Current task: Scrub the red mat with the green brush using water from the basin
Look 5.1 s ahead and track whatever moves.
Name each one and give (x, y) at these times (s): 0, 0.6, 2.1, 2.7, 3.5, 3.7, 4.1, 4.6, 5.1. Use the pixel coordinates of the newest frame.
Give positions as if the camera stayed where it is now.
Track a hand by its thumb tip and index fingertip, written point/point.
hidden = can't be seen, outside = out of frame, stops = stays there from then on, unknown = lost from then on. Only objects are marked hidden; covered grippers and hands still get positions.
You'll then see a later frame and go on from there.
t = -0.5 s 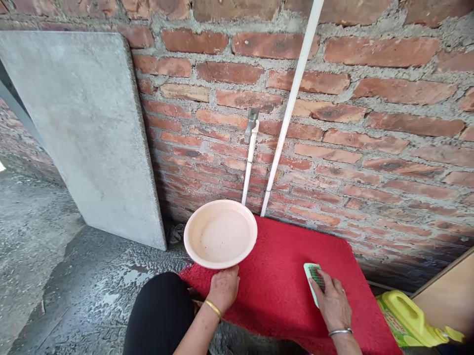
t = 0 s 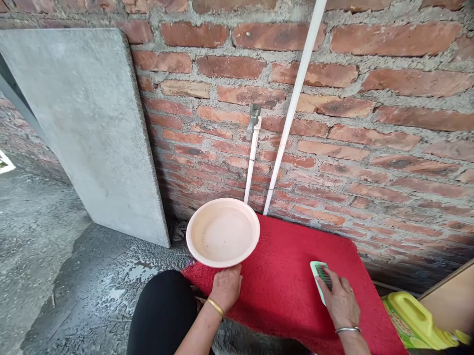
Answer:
green and white scrub brush: (322, 279) (271, 270) (328, 278) (264, 256) (289, 265) (270, 260) (297, 250) (327, 269) (276, 259)
right hand: (320, 276)/(324, 270) (272, 272)/(271, 263) (326, 274)/(328, 269) (265, 262)/(265, 252) (289, 267)/(288, 258) (271, 263)/(269, 254) (292, 249)/(295, 243) (326, 267)/(329, 261) (276, 262)/(276, 254)

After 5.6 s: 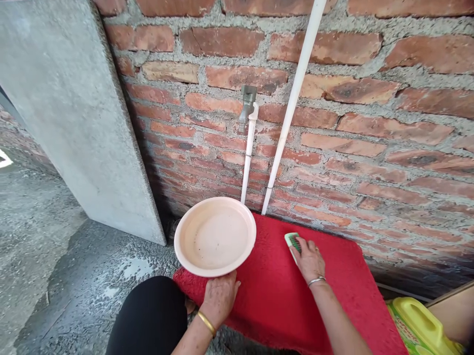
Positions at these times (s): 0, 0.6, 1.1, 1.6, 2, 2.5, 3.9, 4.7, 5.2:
green and white scrub brush: (294, 245) (330, 269) (261, 252) (327, 240) (356, 265) (370, 282) (369, 270) (357, 277) (278, 285)
left hand: (234, 283)/(234, 276) (236, 283)/(235, 275) (234, 283)/(235, 276) (232, 283)/(234, 275) (233, 280)/(233, 277) (231, 269)/(227, 275) (227, 269)/(223, 274) stops
right hand: (293, 246)/(296, 240) (329, 266)/(332, 260) (262, 257)/(260, 248) (326, 239)/(330, 235) (355, 262)/(360, 258) (371, 279)/(373, 275) (370, 272)/(370, 266) (356, 273)/(354, 267) (283, 291)/(276, 277)

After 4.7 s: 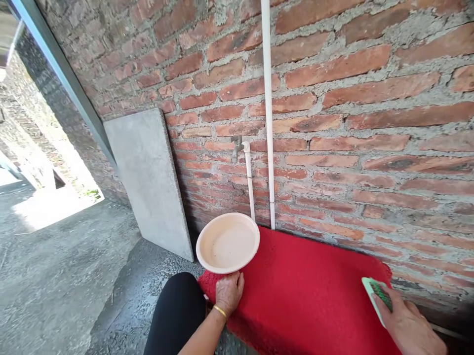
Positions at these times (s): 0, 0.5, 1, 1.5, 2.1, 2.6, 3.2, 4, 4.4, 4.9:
green and white scrub brush: (378, 297) (285, 297) (386, 306) (339, 305) (352, 317) (365, 323) (338, 305) (326, 303) (285, 297) (326, 300)
right hand: (373, 291)/(377, 287) (292, 304)/(284, 288) (383, 303)/(388, 297) (347, 309)/(343, 296) (355, 314)/(352, 301) (366, 317)/(363, 307) (340, 303)/(338, 293) (326, 302)/(324, 292) (291, 303)/(284, 288) (325, 298)/(325, 288)

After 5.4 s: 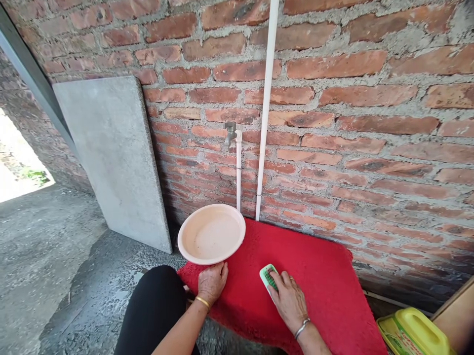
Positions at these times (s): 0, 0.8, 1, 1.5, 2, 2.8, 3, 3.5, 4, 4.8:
green and white scrub brush: (270, 280) (271, 283) (276, 282) (281, 281) (277, 282) (275, 278) (293, 273) (279, 280) (280, 278) (284, 275)
right hand: (274, 285)/(270, 273) (274, 288)/(270, 276) (277, 283)/(275, 273) (283, 281)/(283, 273) (279, 288)/(276, 276) (278, 284)/(274, 273) (292, 277)/(292, 268) (280, 286)/(278, 274) (281, 284)/(279, 274) (286, 280)/(286, 270)

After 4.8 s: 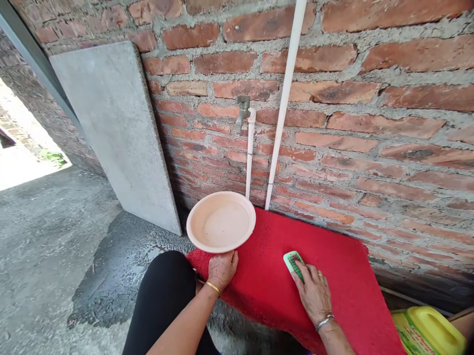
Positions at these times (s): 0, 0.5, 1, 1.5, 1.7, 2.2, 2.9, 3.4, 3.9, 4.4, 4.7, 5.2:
green and white scrub brush: (295, 266) (290, 268) (296, 250) (343, 270) (314, 265) (334, 270) (328, 270) stops
right hand: (297, 272)/(296, 262) (293, 275)/(290, 264) (297, 254)/(298, 247) (341, 271)/(343, 263) (317, 270)/(316, 262) (334, 271)/(335, 264) (329, 272)/(330, 264) stops

